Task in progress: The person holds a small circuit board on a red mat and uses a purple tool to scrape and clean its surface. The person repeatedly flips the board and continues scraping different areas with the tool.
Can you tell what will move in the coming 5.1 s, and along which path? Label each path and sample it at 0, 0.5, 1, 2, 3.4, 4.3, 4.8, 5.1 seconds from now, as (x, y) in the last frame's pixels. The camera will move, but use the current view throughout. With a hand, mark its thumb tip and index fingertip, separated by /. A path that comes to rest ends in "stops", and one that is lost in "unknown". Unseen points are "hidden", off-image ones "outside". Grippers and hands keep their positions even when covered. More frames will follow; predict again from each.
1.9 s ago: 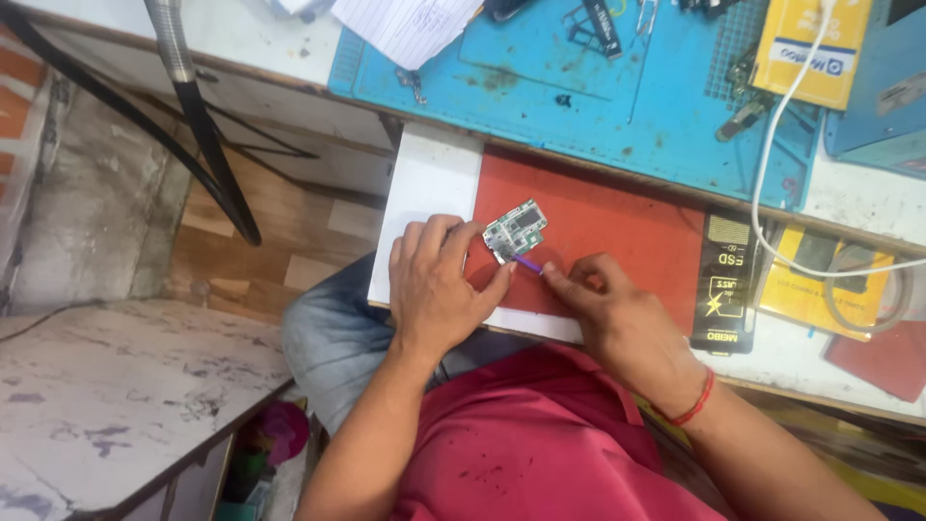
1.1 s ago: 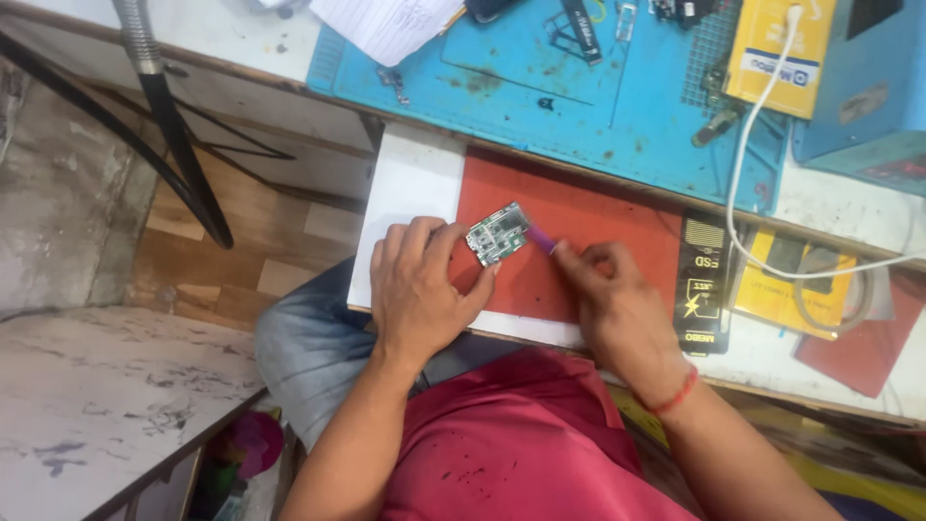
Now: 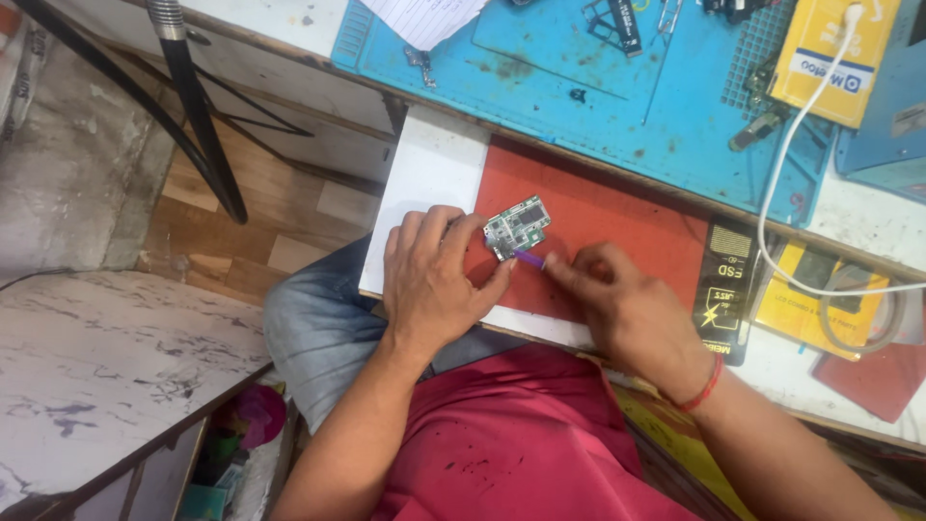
purple cleaning brush: (531, 259) (545, 238) (548, 226) (535, 261) (567, 220) (525, 259) (539, 257) (585, 228)
left hand: (506, 264)/(480, 223) (513, 270)/(489, 218) (514, 274)/(487, 219) (507, 262)/(485, 215) (515, 267)/(492, 220) (507, 260)/(483, 214) (516, 250)/(491, 213) (523, 250)/(496, 215)
right hand: (592, 298)/(549, 257) (601, 274)/(565, 240) (605, 270)/(574, 237) (570, 320)/(549, 265) (621, 282)/(588, 231) (574, 303)/(539, 255) (596, 324)/(558, 258) (645, 305)/(607, 235)

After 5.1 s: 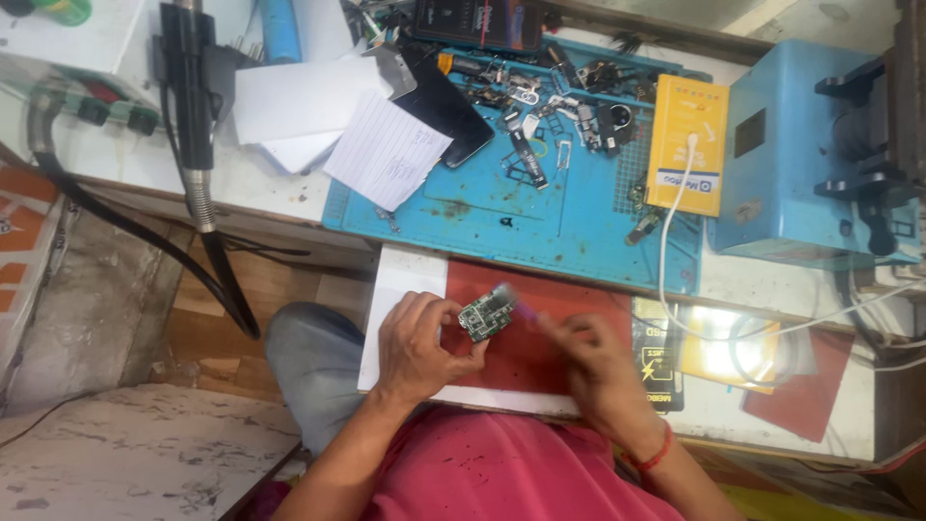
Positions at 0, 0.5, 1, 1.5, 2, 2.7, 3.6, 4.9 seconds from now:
small green circuit board: (488, 313) (537, 238) (535, 245) (535, 258) stops
purple cleaning brush: (527, 311) (556, 266) (546, 262) (544, 282) (542, 285) (555, 270) (548, 280) (546, 273)
left hand: (484, 335)/(460, 312) (539, 256)/(518, 223) (528, 265)/(511, 228) (534, 280)/(518, 242) (536, 280)/(510, 242) stops
right hand: (582, 361)/(540, 316) (594, 317)/(567, 273) (568, 307)/(556, 268) (579, 322)/(557, 281) (583, 327)/(552, 288) (592, 326)/(563, 279) (587, 322)/(557, 280) (579, 318)/(557, 279)

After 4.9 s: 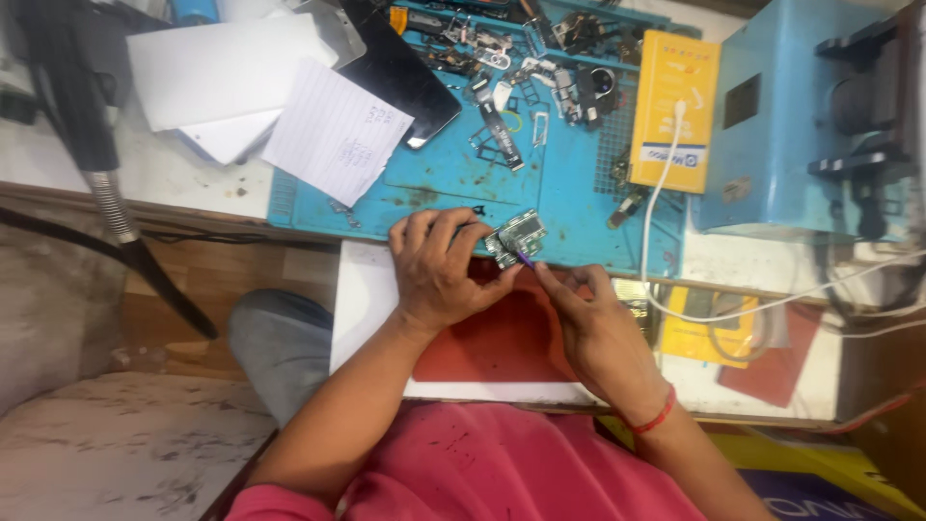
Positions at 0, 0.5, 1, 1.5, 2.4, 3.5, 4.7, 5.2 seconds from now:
small green circuit board: (515, 239) (509, 237) (525, 235) (522, 236) (522, 236) (531, 256) (511, 230) (512, 234)
purple cleaning brush: (527, 260) (521, 265) (530, 248) (528, 238) (529, 253) (516, 278) (523, 261) (524, 254)
left hand: (521, 264)/(485, 229) (514, 263)/(483, 226) (559, 300)/(517, 228) outside/(692, 517) (511, 290)/(482, 241) (494, 271)/(482, 232) (512, 258)/(483, 217) (514, 259)/(477, 221)
right hand: (564, 307)/(539, 267) (573, 312)/(530, 261) (572, 297)/(540, 259) (566, 285)/(541, 248) (572, 302)/(541, 265) (560, 307)/(529, 273) (559, 300)/(530, 259) (553, 290)/(522, 249)

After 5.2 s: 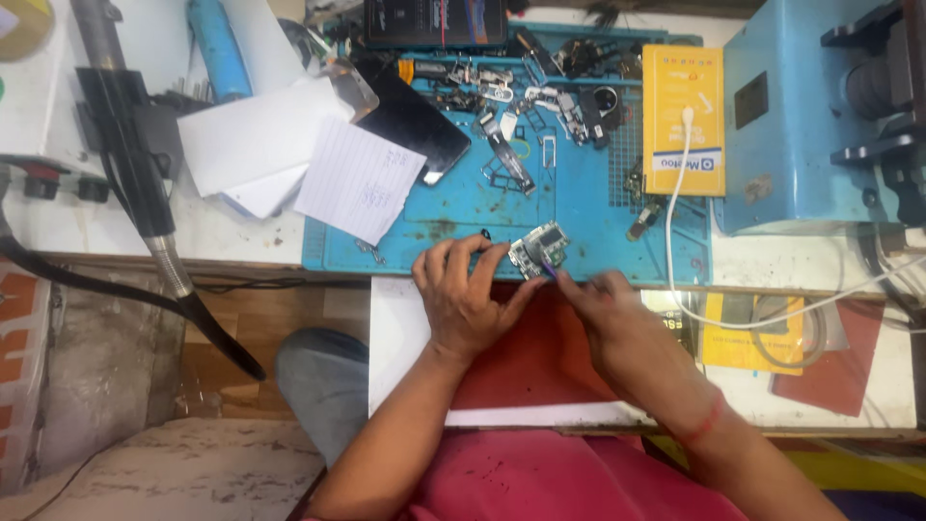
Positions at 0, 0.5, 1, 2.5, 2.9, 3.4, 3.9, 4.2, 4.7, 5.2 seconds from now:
purple cleaning brush: (551, 269) (580, 251) (541, 271) (563, 241) (558, 259) (558, 260) (560, 237) (547, 261) (522, 244) (556, 252)
left hand: (542, 274)/(502, 240) (532, 272)/(499, 243) (531, 270)/(498, 238) (528, 274)/(498, 241) stops
right hand: (584, 303)/(549, 264) (612, 297)/(587, 255) (571, 307)/(545, 273) (604, 286)/(573, 249) (593, 298)/(568, 262) (587, 298)/(570, 263) (593, 287)/(573, 246) (580, 309)/(554, 267) (565, 289)/(534, 249) (582, 299)/(563, 256)

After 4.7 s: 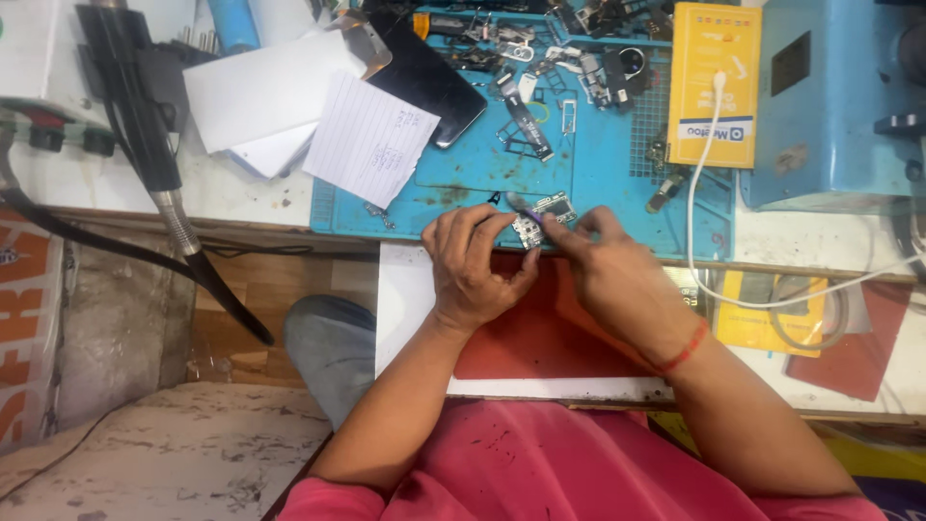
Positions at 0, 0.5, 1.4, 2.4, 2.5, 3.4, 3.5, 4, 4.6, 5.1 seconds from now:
small green circuit board: (544, 220) (542, 221) (550, 233) (553, 235) (556, 236) (554, 233) stops
purple cleaning brush: (537, 217) (572, 227) (573, 236) (584, 241) (565, 261) (562, 245) (582, 223) (578, 234) (557, 260) (542, 260)
right hand: (581, 264)/(549, 223) (597, 276)/(579, 231) (593, 288)/(580, 244) (605, 298)/(591, 252) (602, 300)/(583, 257) (596, 282)/(573, 244) (607, 271)/(591, 233) (607, 281)/(585, 237) (602, 301)/(565, 262) (596, 304)/(555, 264)

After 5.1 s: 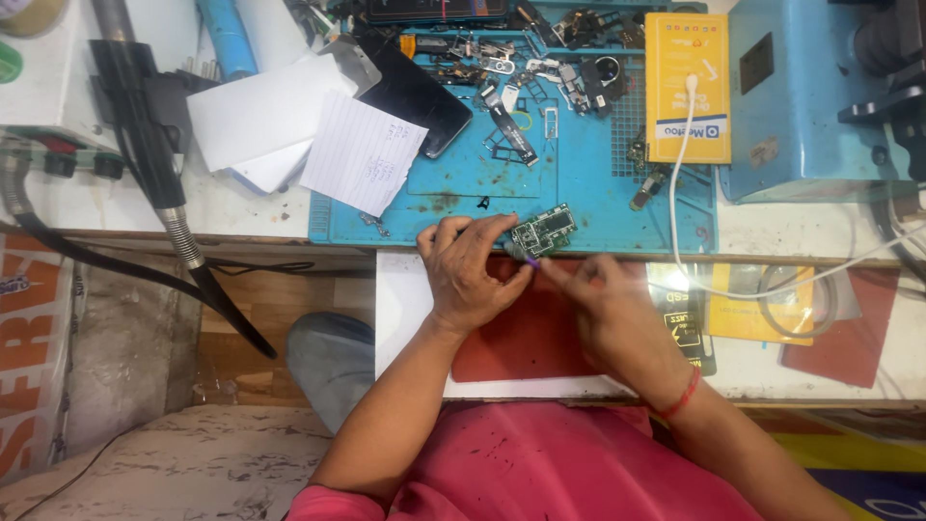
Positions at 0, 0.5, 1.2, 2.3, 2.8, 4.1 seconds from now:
purple cleaning brush: (534, 262) (541, 244) (552, 260) (563, 246) (558, 244) (552, 242)
right hand: (588, 303)/(547, 265) (588, 293)/(554, 252) (592, 299)/(562, 261) (605, 288)/(564, 248) stops

